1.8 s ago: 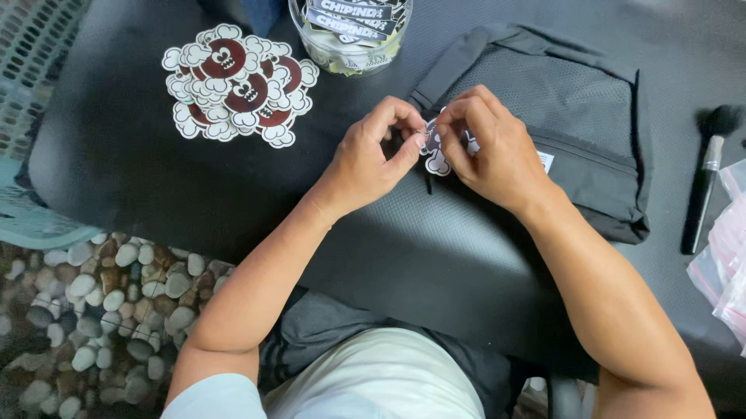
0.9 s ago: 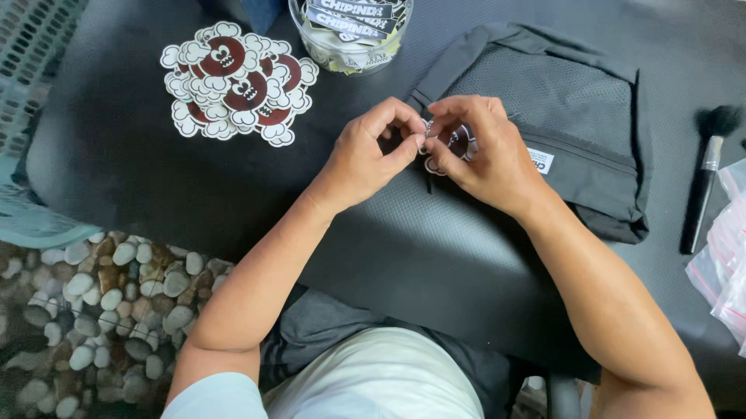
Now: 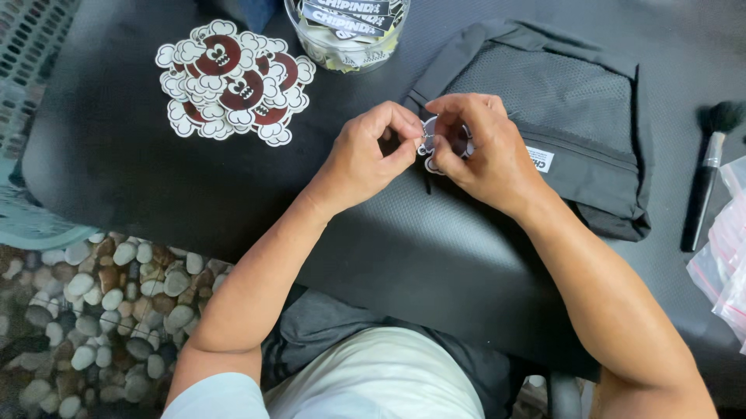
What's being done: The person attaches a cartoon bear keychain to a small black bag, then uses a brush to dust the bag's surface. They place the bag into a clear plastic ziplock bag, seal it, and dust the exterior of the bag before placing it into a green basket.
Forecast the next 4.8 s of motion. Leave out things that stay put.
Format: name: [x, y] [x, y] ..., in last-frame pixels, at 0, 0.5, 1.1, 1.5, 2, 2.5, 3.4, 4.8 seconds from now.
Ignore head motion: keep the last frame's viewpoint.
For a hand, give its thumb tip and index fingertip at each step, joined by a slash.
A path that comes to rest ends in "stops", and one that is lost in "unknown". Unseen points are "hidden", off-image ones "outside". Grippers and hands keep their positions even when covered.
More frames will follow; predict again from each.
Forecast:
cartoon keychain tag: [446, 143] [448, 144] [446, 144] [446, 148] [464, 138] [455, 128] [457, 141] [457, 141]
black makeup brush: [709, 173] [709, 173] [709, 173] [709, 173] [709, 173] [709, 173] [712, 170] [618, 87]
left hand: [417, 144]/[418, 138] [419, 142]/[418, 135] [419, 140]/[415, 141] [411, 150]/[419, 132] [407, 158]/[416, 139] [411, 164]/[415, 142] [456, 96]/[439, 69] [448, 66]/[435, 69]
right hand: [438, 138]/[430, 110] [430, 142]/[424, 125] [432, 137]/[438, 135] [428, 184]/[446, 98] [465, 129]/[459, 89] [489, 117]/[492, 75] [691, 205]/[730, 189] [619, 125]/[626, 112]

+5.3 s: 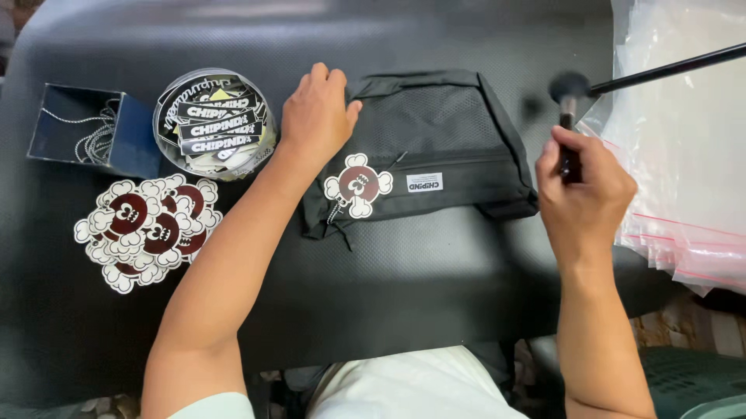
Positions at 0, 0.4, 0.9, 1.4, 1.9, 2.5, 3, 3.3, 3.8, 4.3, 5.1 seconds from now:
small black zippered bag: [417, 147] [417, 147] [417, 147] [417, 147] [417, 147] [417, 147] [421, 147] [447, 135] [428, 162] [409, 180] [409, 178]
black makeup brush: [569, 130] [517, 134] [490, 127] [506, 115] [568, 154] [595, 115] [541, 121] [599, 59] outside [480, 148] [449, 196]
left hand: [358, 105]/[338, 95] [356, 93]/[340, 90] [345, 93]/[340, 84] [349, 103]/[335, 86] [349, 111]/[336, 91] [380, 235]/[365, 173] [399, 234]/[388, 183] [378, 197]/[399, 178] [368, 176]/[370, 194] [352, 188]/[352, 187] [344, 186]/[351, 185]
right hand: [557, 146]/[557, 133] [558, 152]/[548, 142] [530, 134]/[517, 129] [508, 131]/[509, 113] [597, 175]/[592, 165] [586, 151]/[580, 131] [537, 169]/[554, 158] [567, 147]/[606, 133] outside [514, 145]/[507, 138] [482, 201]/[470, 195]

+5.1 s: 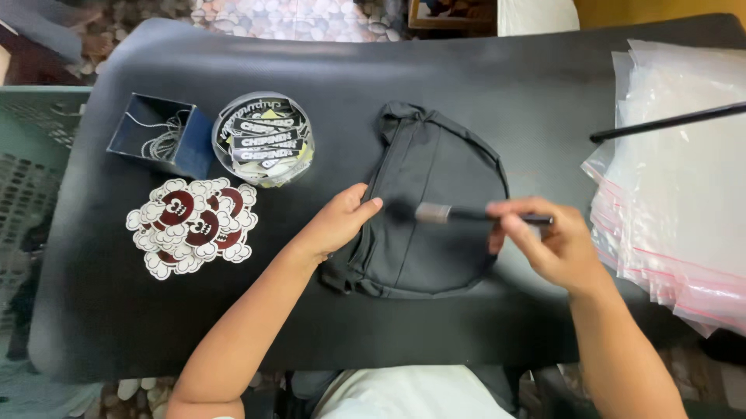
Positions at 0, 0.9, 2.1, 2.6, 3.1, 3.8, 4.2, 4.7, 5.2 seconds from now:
small black zippered bag: [425, 203] [428, 200] [429, 196] [433, 196] [588, 136] [454, 213] [442, 199] stops
cartoon keychain tag: hidden hidden hidden hidden [434, 114] [395, 159] [400, 147] stops
black makeup brush: [466, 214] [444, 239] [495, 258] [599, 173] [546, 168] [461, 159] [482, 154] [549, 230] [521, 153]
left hand: [369, 202]/[373, 203] [375, 189]/[372, 189] [375, 183]/[359, 207] [392, 201]/[376, 204] [483, 139]/[496, 149] [379, 212]/[395, 195] [370, 193]/[381, 184] [367, 205]/[379, 179] [420, 296]/[422, 264]
right hand: [496, 219]/[486, 213] [475, 244]/[461, 239] [535, 228]/[517, 244] [652, 191]/[634, 186] outside/[735, 236] [487, 173]/[481, 152] [511, 138]/[501, 148] [590, 191]/[567, 216] [542, 154]/[529, 154]

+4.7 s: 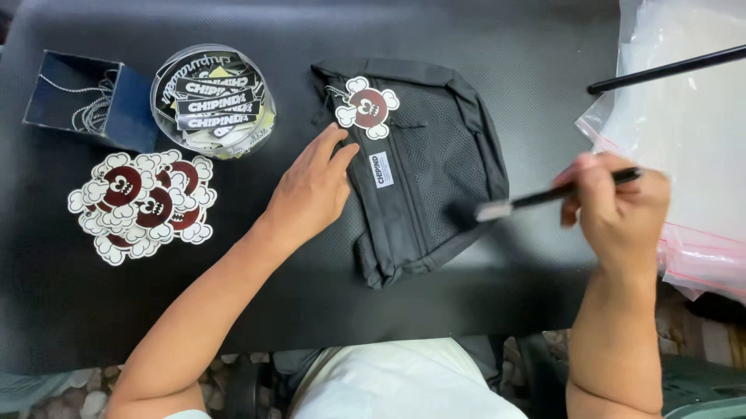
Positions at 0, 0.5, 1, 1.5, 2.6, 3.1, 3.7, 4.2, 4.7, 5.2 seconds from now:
black makeup brush: [539, 199] [509, 111] [474, 87] [465, 169] [562, 142] stops
clear ziplock bag: hidden hidden hidden hidden [743, 165] [743, 165] outside outside [502, 172] [413, 103]
left hand: [339, 175]/[352, 146] [398, 273]/[399, 239] [380, 267]/[386, 241] [382, 268]/[361, 218] [383, 287]/[396, 267] [382, 315]/[393, 294] [376, 321]/[390, 298] [395, 301]/[387, 272] [414, 169]/[416, 159] [340, 79]/[342, 72]
right hand: [586, 154]/[559, 183] [533, 111]/[518, 111] [480, 74]/[486, 87] [496, 153]/[477, 166] [618, 188]/[634, 168] [679, 222]/[688, 220] [702, 268]/[703, 255] [663, 217]/[652, 211] [362, 241]/[363, 223] [528, 171]/[540, 146]

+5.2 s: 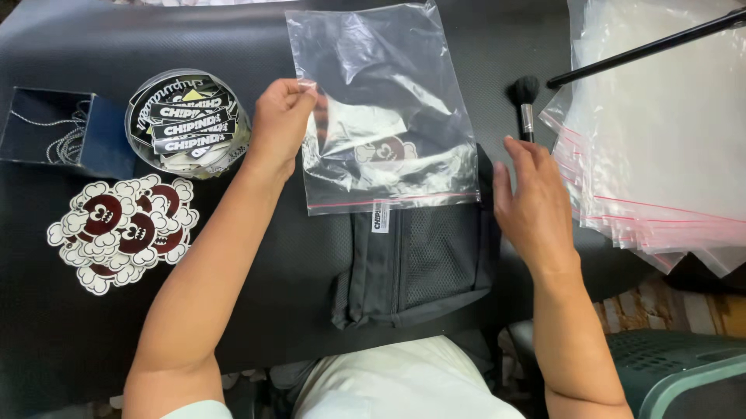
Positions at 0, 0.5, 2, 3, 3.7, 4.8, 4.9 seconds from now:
small black zippered bag: [416, 227] [416, 227] [472, 255] [473, 256] [436, 233] [416, 230] [416, 229]
cartoon keychain tag: [385, 152] [385, 152] [452, 211] [449, 215] [423, 167] [371, 162] [371, 161]
clear ziplock bag: [385, 111] [379, 102] [372, 69] [385, 78] [395, 85] [393, 95] [394, 91]
left hand: [312, 93]/[313, 86] [376, 181]/[372, 134] [416, 125]/[413, 129] [420, 142]/[415, 140] [436, 165]/[428, 167] [372, 187]/[377, 192] [362, 181]/[366, 198]
right hand: [499, 165]/[508, 141] [475, 177]/[491, 147] [543, 245]/[556, 219] [541, 240]/[551, 216] [516, 185]/[514, 176] [432, 322]/[435, 273] [431, 328]/[425, 277]

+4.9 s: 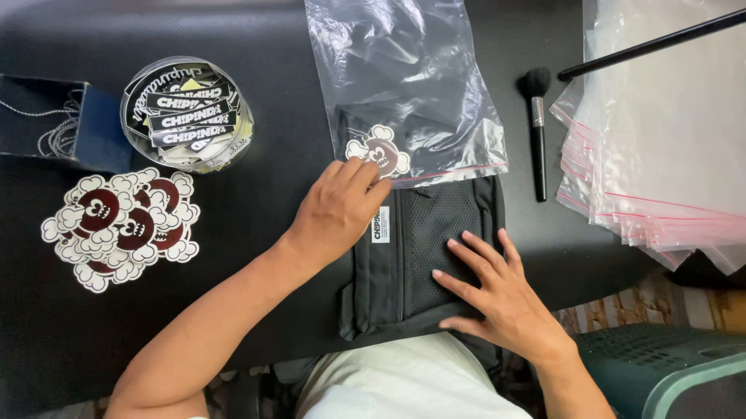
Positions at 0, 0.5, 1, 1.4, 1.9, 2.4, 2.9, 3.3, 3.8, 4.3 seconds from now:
small black zippered bag: [423, 226] [413, 150] [408, 131] [407, 118] [404, 110] [404, 103] [402, 100] [403, 98] [394, 84] [389, 84]
cartoon keychain tag: [379, 156] [365, 89] [359, 70] [354, 59] [353, 57] [352, 52] [352, 47] [352, 47] [346, 33] [337, 29]
clear ziplock bag: [406, 84] [403, 91] [401, 89] [404, 86] [400, 84] [399, 81] [398, 77] [399, 78] [395, 85] [391, 92]
left hand: [369, 177]/[373, 195] [378, 179]/[376, 195] [374, 187]/[374, 193] [363, 185]/[363, 185] [349, 183]/[355, 182] [357, 178]/[361, 177] [347, 181]/[346, 182] [349, 179]/[347, 180] [345, 192]/[345, 198] [341, 197]/[337, 183]
right hand: [438, 326]/[433, 275] [470, 228]/[464, 214] [441, 216]/[445, 202] [401, 221]/[403, 197] [412, 198]/[417, 183] [415, 182]/[431, 172] [411, 175]/[425, 165] [384, 196]/[380, 185] [379, 184]/[385, 175] [382, 184]/[381, 167]

